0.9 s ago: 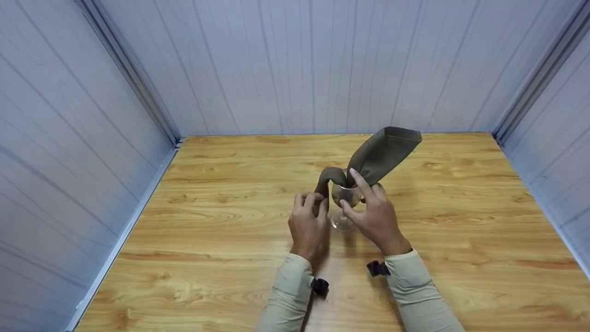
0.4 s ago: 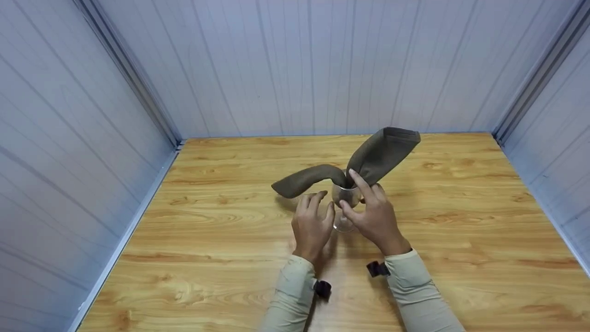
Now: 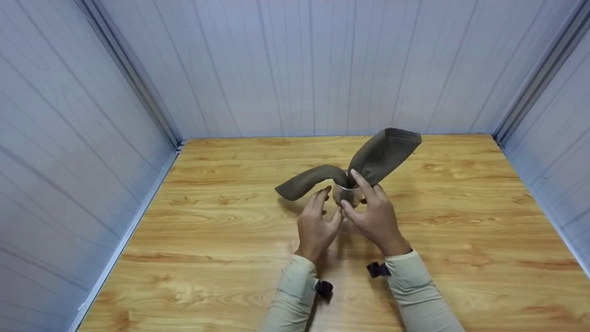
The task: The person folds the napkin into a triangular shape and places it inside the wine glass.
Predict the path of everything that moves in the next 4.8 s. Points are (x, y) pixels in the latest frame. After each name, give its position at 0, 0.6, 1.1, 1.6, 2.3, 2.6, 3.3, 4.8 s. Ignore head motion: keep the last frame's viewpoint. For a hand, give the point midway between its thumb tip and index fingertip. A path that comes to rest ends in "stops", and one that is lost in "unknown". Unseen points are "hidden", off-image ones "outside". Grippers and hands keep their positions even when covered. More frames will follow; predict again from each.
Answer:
left hand: (333, 195) (338, 192) (342, 190) stops
right hand: (345, 186) (344, 186) (348, 181) (348, 173) (359, 168) (369, 170) (373, 172) (368, 180)

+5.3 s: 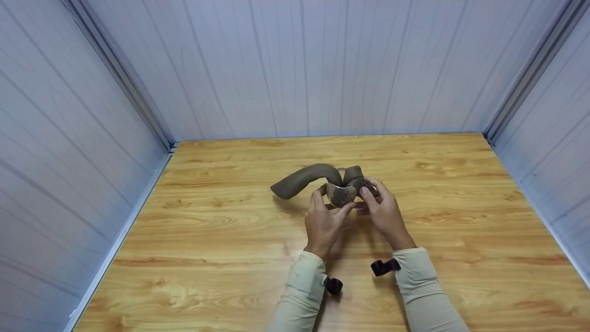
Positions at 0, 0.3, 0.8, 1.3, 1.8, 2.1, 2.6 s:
left hand: (338, 193) (337, 190) (335, 186) (330, 190) (320, 198) (316, 204) (312, 209)
right hand: (358, 182) (357, 183) (355, 184) (360, 182) (370, 187) (372, 190) (375, 192)

